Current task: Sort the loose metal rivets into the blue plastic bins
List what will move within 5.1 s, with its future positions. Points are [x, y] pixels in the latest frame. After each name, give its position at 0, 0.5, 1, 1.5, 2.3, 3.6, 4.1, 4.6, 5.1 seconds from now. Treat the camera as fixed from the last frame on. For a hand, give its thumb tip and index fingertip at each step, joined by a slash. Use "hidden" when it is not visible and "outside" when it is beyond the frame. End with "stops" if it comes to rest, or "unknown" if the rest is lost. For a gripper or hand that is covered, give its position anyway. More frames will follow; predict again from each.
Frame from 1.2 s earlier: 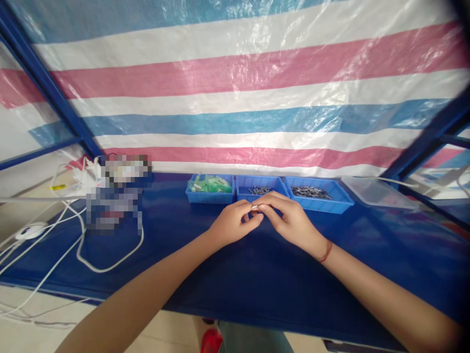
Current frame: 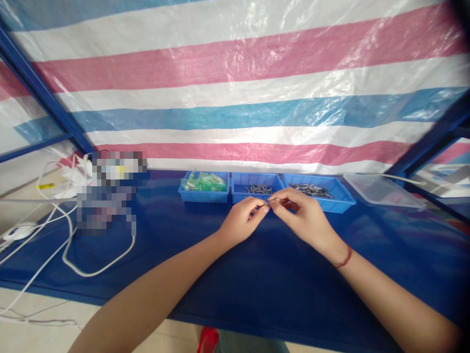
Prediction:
metal rivet: [271, 200] [304, 175] hidden hidden hidden hidden hidden hidden hidden
metal rivet: [264, 205] [264, 205] [264, 205] [261, 209] [262, 208] [276, 189] hidden hidden hidden
left hand: [268, 209]/[268, 213] [262, 208]/[264, 210] [256, 211]/[257, 210] [259, 214]/[259, 210] [258, 208]/[258, 211] [261, 204]/[264, 198] [252, 199]/[256, 199] [245, 191]/[237, 180] [284, 234]/[290, 227]
right hand: [271, 204]/[270, 205] [309, 179]/[306, 182] [283, 197]/[282, 203] [266, 214]/[263, 212] [265, 210]/[264, 212] [285, 190]/[283, 194] [301, 181]/[301, 182] [269, 204]/[264, 198] [273, 215]/[280, 224]

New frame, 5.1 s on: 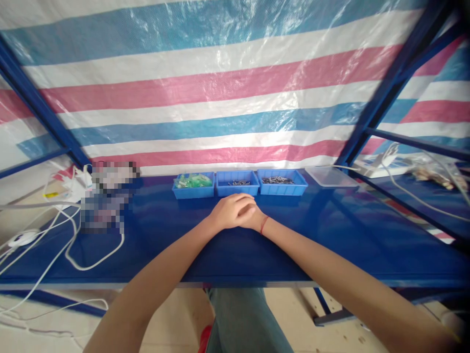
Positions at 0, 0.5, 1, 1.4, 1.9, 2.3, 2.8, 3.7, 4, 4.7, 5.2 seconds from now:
small blue plastic bin: [194, 186] [195, 185] [193, 207] [201, 214] [244, 199] [256, 196] [251, 196] [242, 198] [247, 197] [282, 173] [272, 173]
pile of green plastic bags: [194, 181] [199, 182] [194, 201] [201, 209] [231, 193] [240, 195] [239, 195] [234, 214] [245, 220] [259, 211] [257, 217]
left hand: [254, 210]/[259, 206] [211, 188]/[208, 184] [207, 218]/[204, 216] [200, 213]/[197, 200] [232, 198]/[225, 185] [245, 203]/[239, 184] [239, 202]/[242, 187] [239, 205]/[234, 187] [243, 208]/[244, 193] [256, 219]/[258, 208] [271, 214]/[267, 193]
right hand: [250, 202]/[255, 208] [224, 210]/[229, 221] [220, 223]/[223, 206] [214, 236]/[218, 190] [246, 202]/[242, 174] [251, 201]/[246, 173] [246, 209]/[252, 163] [237, 209]/[243, 168] [241, 209]/[245, 168] [274, 183]/[292, 141] [266, 201]/[295, 145]

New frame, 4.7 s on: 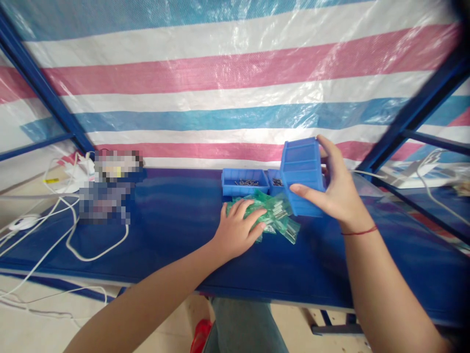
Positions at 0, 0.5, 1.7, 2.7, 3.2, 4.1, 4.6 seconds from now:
small blue plastic bin: [303, 176] [295, 177] [199, 181] stops
pile of green plastic bags: [268, 217] [268, 226] [259, 233] [253, 220] stops
left hand: [264, 226]/[266, 212] [285, 225]/[282, 199] [197, 190]/[206, 185] [258, 252]/[262, 213] [257, 248]/[257, 204] [256, 242]/[256, 205] [255, 242]/[256, 207]
right hand: [290, 188]/[318, 138] [282, 210]/[327, 143] [253, 286]/[228, 236] [245, 229]/[236, 209] [248, 222]/[248, 196] [253, 214]/[250, 203] [253, 214]/[250, 205]

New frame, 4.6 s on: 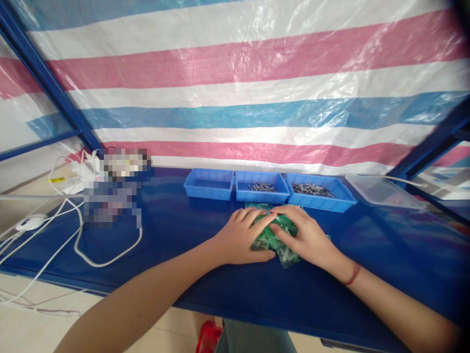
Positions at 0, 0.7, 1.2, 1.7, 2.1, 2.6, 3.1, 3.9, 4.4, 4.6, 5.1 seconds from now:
left hand: [277, 260]/[277, 217] [277, 259]/[277, 218] [277, 258]/[273, 213] [281, 261]/[275, 218] [274, 254]/[270, 221] [276, 246]/[271, 215] [276, 247]/[271, 216] [276, 253]/[276, 222] [281, 270]/[277, 217] [278, 257]/[273, 213] [264, 233]/[267, 207]
right hand: [274, 226]/[270, 215] [274, 226]/[270, 217] [272, 229]/[269, 210] [276, 227]/[278, 203] [283, 267]/[270, 214] [268, 251]/[265, 214] [268, 247]/[264, 213] [287, 264]/[285, 223] [281, 266]/[277, 225] [282, 254]/[277, 220] [285, 240]/[289, 211]

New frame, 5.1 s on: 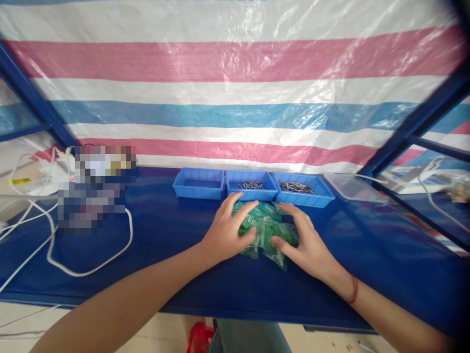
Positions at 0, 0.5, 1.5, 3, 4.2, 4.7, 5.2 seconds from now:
small blue plastic bin: [250, 185] [250, 185] [250, 185] [308, 190] [263, 215] [280, 211] [295, 193]
pile of green plastic bags: [266, 230] [259, 228] [262, 229] [266, 240] stops
small bunch of metal rivets: [251, 185] [251, 185] [251, 185] [313, 187] hidden [263, 232] [263, 232]
left hand: [255, 231]/[258, 205] [264, 249]/[261, 214] [249, 217]/[258, 201] [252, 216]/[252, 215] [258, 242]/[260, 236] [264, 249]/[266, 232] [265, 242]/[267, 217]
right hand: [275, 237]/[278, 208] [260, 252]/[260, 209] [267, 237]/[261, 214] [340, 198]/[325, 195] [242, 221]/[243, 220] [253, 211]/[259, 214] [269, 162]/[293, 162]

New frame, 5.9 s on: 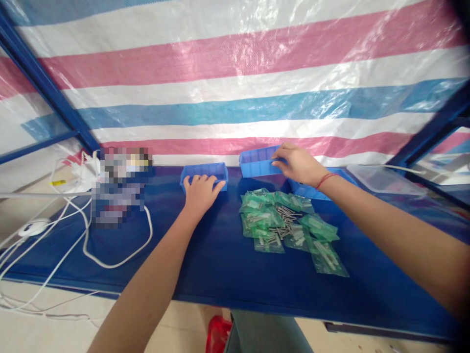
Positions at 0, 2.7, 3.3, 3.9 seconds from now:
small blue plastic bin: [204, 176] [217, 177] stops
small blue plastic bin: [263, 162] [247, 174] stops
wide blue plastic bin: [322, 186] hidden [284, 176] [274, 183]
left hand: [224, 183]/[217, 185] [278, 208]/[274, 186] [287, 221]/[266, 181] [276, 209]/[265, 183]

